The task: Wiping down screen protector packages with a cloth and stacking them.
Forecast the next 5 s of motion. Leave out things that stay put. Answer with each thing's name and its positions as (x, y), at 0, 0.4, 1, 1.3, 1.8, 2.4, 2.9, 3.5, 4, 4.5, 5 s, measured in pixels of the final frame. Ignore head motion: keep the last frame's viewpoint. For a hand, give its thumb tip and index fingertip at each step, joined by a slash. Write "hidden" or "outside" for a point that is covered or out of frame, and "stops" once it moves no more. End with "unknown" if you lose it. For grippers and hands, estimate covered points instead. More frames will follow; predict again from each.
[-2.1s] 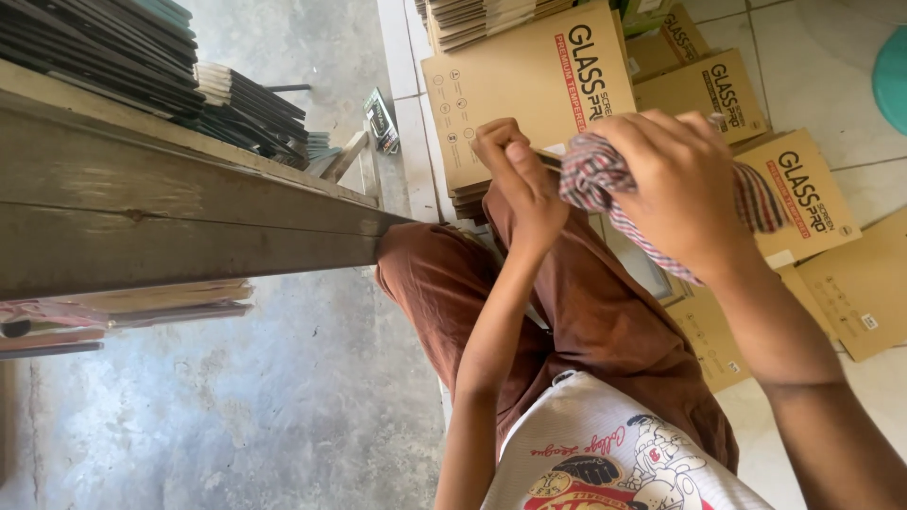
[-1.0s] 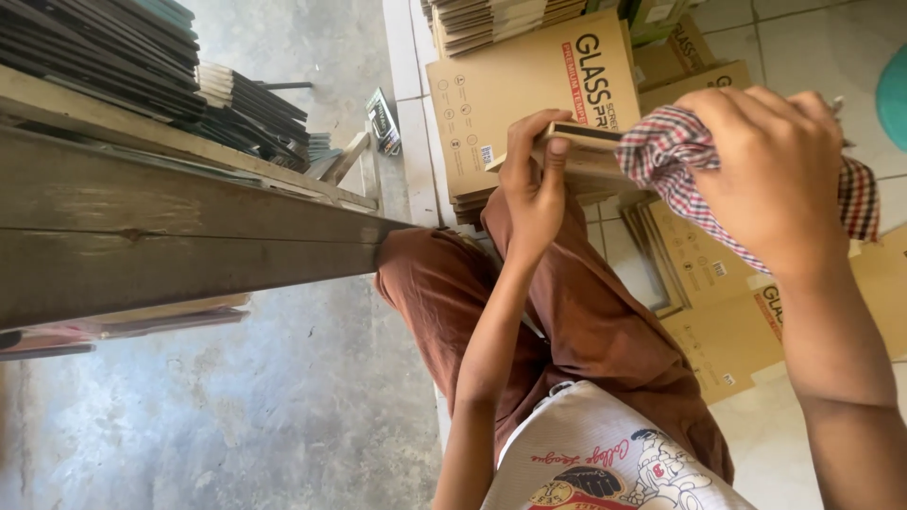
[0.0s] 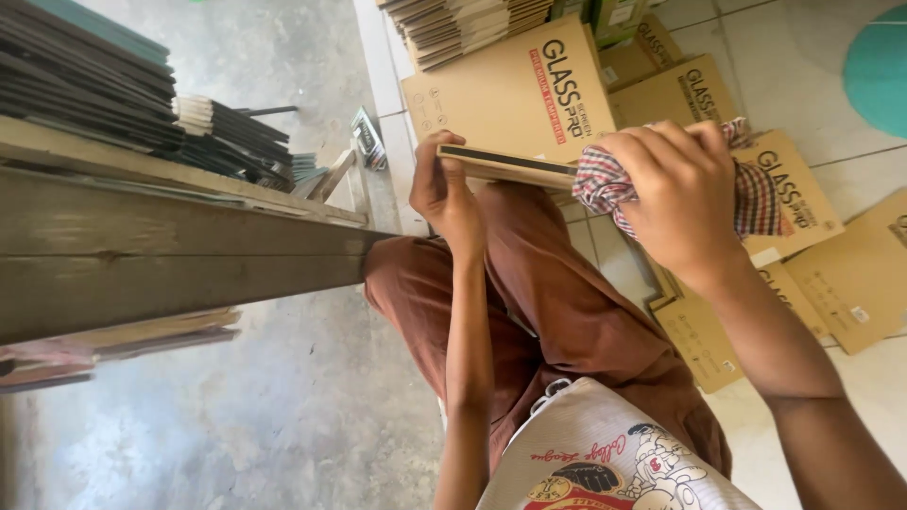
brown cardboard screen protector package: (567, 173) (540, 174) (522, 174) (483, 183) (470, 208) (468, 236) (489, 198) (492, 186) (489, 178) (476, 185) (501, 178)
red checkered cloth: (659, 187) (712, 209) (638, 194) (591, 199) (624, 196) (527, 227) (522, 212) (521, 230) (502, 237) (582, 166) (487, 180)
left hand: (454, 153)/(454, 139) (388, 172)/(388, 154) (527, 182)/(507, 162) (530, 188)/(526, 166) (513, 233)/(492, 218) (495, 297)/(500, 301) (494, 259)/(505, 262) (444, 221)/(433, 204) (456, 225)/(427, 210) (482, 221)/(413, 201) (477, 231)/(448, 208)
right hand: (616, 171)/(608, 146) (700, 183)/(694, 151) (645, 160)/(645, 142) (587, 190)/(580, 165) (613, 175)/(629, 147) (515, 212)/(514, 192) (514, 210)/(504, 177) (508, 237)/(493, 191) (500, 250)/(476, 200) (563, 167)/(565, 151) (482, 197)/(462, 155)

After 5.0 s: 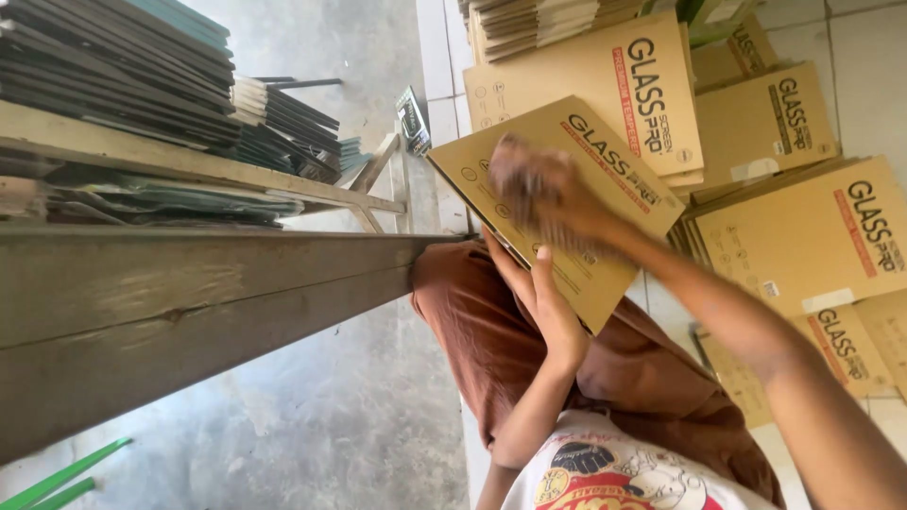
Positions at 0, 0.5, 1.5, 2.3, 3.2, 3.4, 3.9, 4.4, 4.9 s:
brown cardboard screen protector package: (560, 201) (544, 212) (546, 214) (558, 206) (543, 190) (534, 202) (537, 191) (543, 191) (558, 201)
red checkered cloth: (536, 191) (579, 251) (532, 210) (545, 193) (543, 259) (585, 190) (475, 161) (476, 167) (604, 262)
left hand: (527, 259)/(494, 223) (475, 243)/(452, 217) (519, 243)/(473, 210) (552, 263)/(533, 221) (500, 226)/(470, 195) (505, 222)/(467, 191) (475, 223)/(470, 196) (497, 223)/(472, 198) (514, 223)/(482, 199)
right hand: (528, 210)/(511, 160) (577, 264)/(562, 215) (532, 233)/(525, 177) (534, 220)/(535, 157) (534, 273)/(530, 208) (575, 183)/(579, 166) (493, 146)/(487, 100) (481, 182)/(459, 139) (607, 260)/(604, 247)

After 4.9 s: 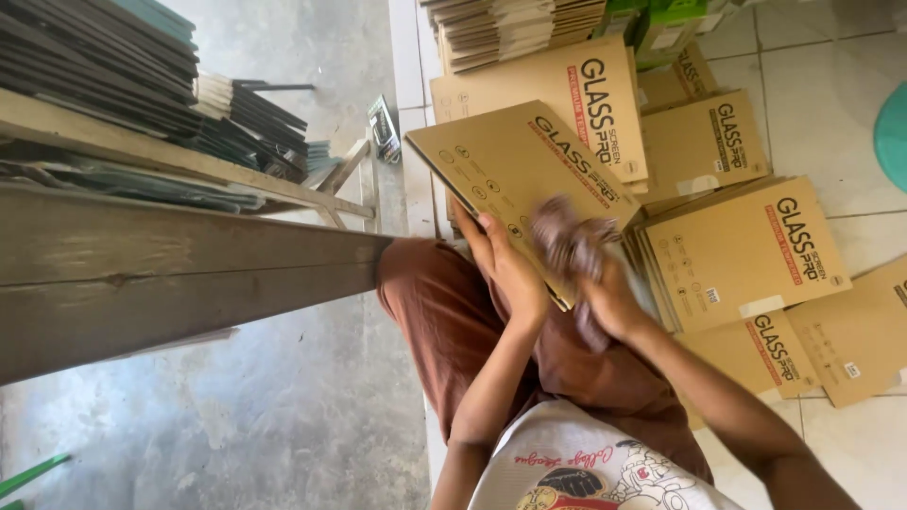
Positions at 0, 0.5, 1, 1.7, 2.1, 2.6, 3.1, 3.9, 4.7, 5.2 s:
brown cardboard screen protector package: (524, 191) (520, 186) (512, 177) (512, 170) (514, 171) (526, 181) (524, 208) (513, 197) (531, 201) (520, 194)
red checkered cloth: (574, 255) (603, 192) (595, 142) (548, 112) (546, 97) (545, 252) (624, 178) (601, 144) (498, 182) (600, 169)
left hand: (483, 211)/(454, 190) (473, 222)/(430, 204) (456, 228)/(420, 209) (471, 202)/(443, 189) (484, 207)/(451, 191) (467, 248)/(483, 210) (519, 251)/(468, 224) (501, 240)/(458, 208) (479, 224)/(490, 197) (528, 228)/(468, 186)
right hand: (576, 252)/(574, 241) (586, 206)/(586, 164) (587, 125)/(585, 90) (516, 99)/(513, 80) (515, 89)/(508, 70) (526, 267)/(502, 244) (595, 164)/(603, 147) (568, 123)/(579, 116) (482, 193)/(472, 158) (579, 148)/(592, 135)

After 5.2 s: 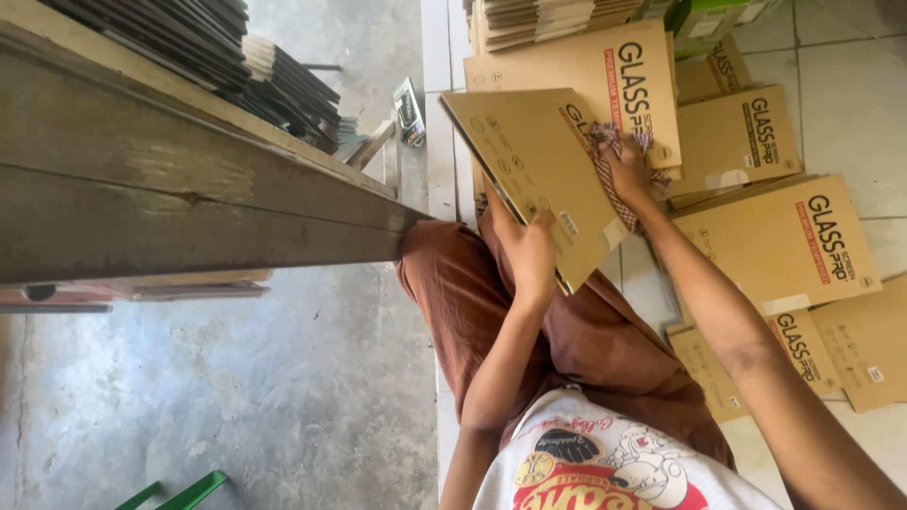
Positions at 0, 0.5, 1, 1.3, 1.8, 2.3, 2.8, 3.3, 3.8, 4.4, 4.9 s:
brown cardboard screen protector package: (546, 177) (553, 187) (562, 185) (553, 186) (557, 200) (571, 203) (549, 204) (682, 182) (590, 180) (537, 196) (512, 201)
red checkered cloth: (621, 167) (587, 119) (594, 205) (615, 205) (591, 152) (562, 208) (618, 218) (758, 80) (691, 220) (586, 229) (597, 200)
left hand: (551, 211)/(494, 167) (551, 217)/(491, 179) (532, 206)/(495, 184) (537, 208)/(496, 188) (569, 231)/(507, 199) (566, 237)/(519, 212) (525, 237)/(485, 215) (635, 312)/(638, 262) (571, 231)/(628, 216) (561, 249)/(537, 211) (478, 230)/(438, 212)
right hand: (601, 145)/(614, 133) (561, 101)/(562, 87) (578, 210)/(571, 178) (589, 202)/(591, 177) (572, 140)/(578, 120) (555, 233)/(540, 192) (598, 221)/(608, 193) (642, 200)/(640, 172) (709, 181)/(686, 179) (564, 213)/(542, 188) (568, 183)/(567, 157)

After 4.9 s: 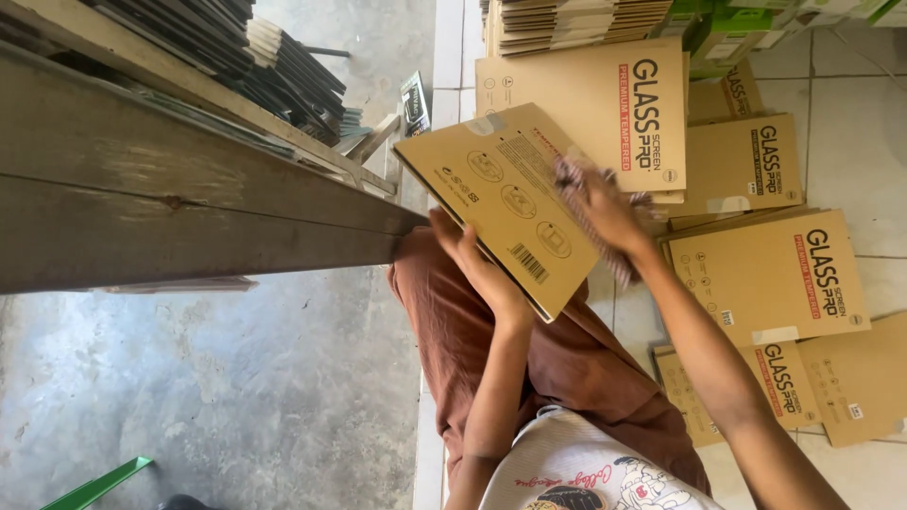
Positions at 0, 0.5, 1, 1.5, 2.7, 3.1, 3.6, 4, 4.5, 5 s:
brown cardboard screen protector package: (513, 201) (516, 204) (521, 197) (519, 203) (626, 160) (601, 180) (561, 185) (616, 168) (663, 186) (741, 120)
red checkered cloth: (598, 205) (586, 196) (506, 185) (568, 241) (638, 46) (605, 256) (614, 158) (577, 219) (746, 81) (738, 95)
left hand: (476, 229)/(435, 208) (485, 223)/(474, 201) (487, 226)/(437, 197) (488, 232)/(450, 212) (625, 272)/(608, 197) (605, 263)/(578, 205) (542, 263)/(520, 203) (587, 286)/(561, 213) (589, 258)/(619, 200) (551, 154)/(537, 119)
right hand: (570, 186)/(571, 158) (560, 181)/(565, 155) (487, 193)/(464, 152) (552, 228)/(545, 192) (597, 153)/(595, 115) (607, 252)/(600, 211) (591, 179)/(597, 142) (578, 242)/(583, 192) (734, 69)/(748, 33) (758, 73)/(754, 69)

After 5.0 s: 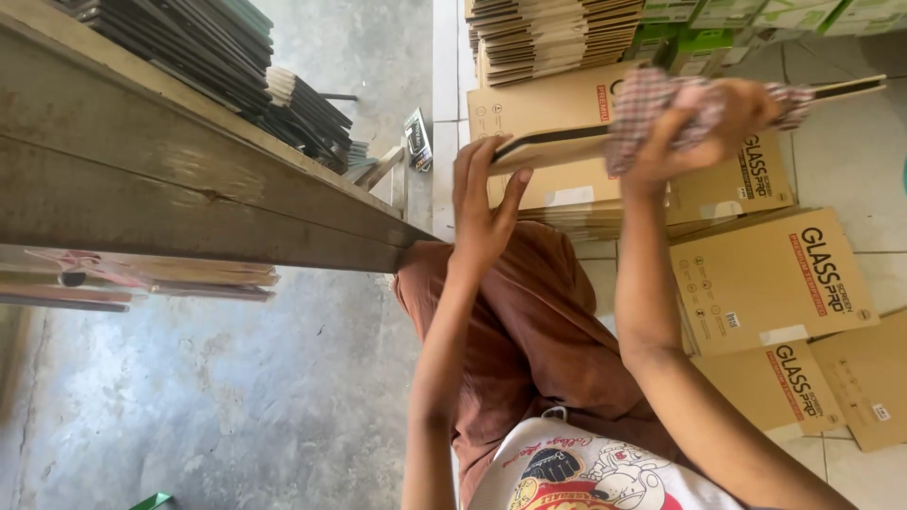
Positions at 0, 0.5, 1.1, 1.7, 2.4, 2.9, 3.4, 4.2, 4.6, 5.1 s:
brown cardboard screen protector package: (673, 130) (613, 166) (585, 152) (572, 163) (564, 167) (566, 167) (567, 167) (687, 117) (661, 161) (665, 169)
red checkered cloth: (680, 113) (521, 160) (545, 144) (665, 127) (678, 129) (649, 133) (712, 143) (669, 133) (760, 153) (575, 170)
left hand: (522, 171)/(506, 142) (466, 150)/(470, 163) (437, 149)/(446, 158) (429, 153)/(438, 165) (429, 137)/(435, 142) (601, 144)/(582, 137) (589, 166)/(582, 148) (561, 159)/(548, 149) (545, 167)/(539, 161) (542, 192)/(538, 178)
right hand: (691, 94)/(691, 92) (505, 137)/(528, 144) (513, 132)/(539, 127) (648, 110)/(651, 116) (670, 107)/(683, 106) (620, 126)/(629, 122) (705, 138)/(742, 139) (666, 112)/(673, 118) (695, 122)/(698, 126) (549, 173)/(568, 154)

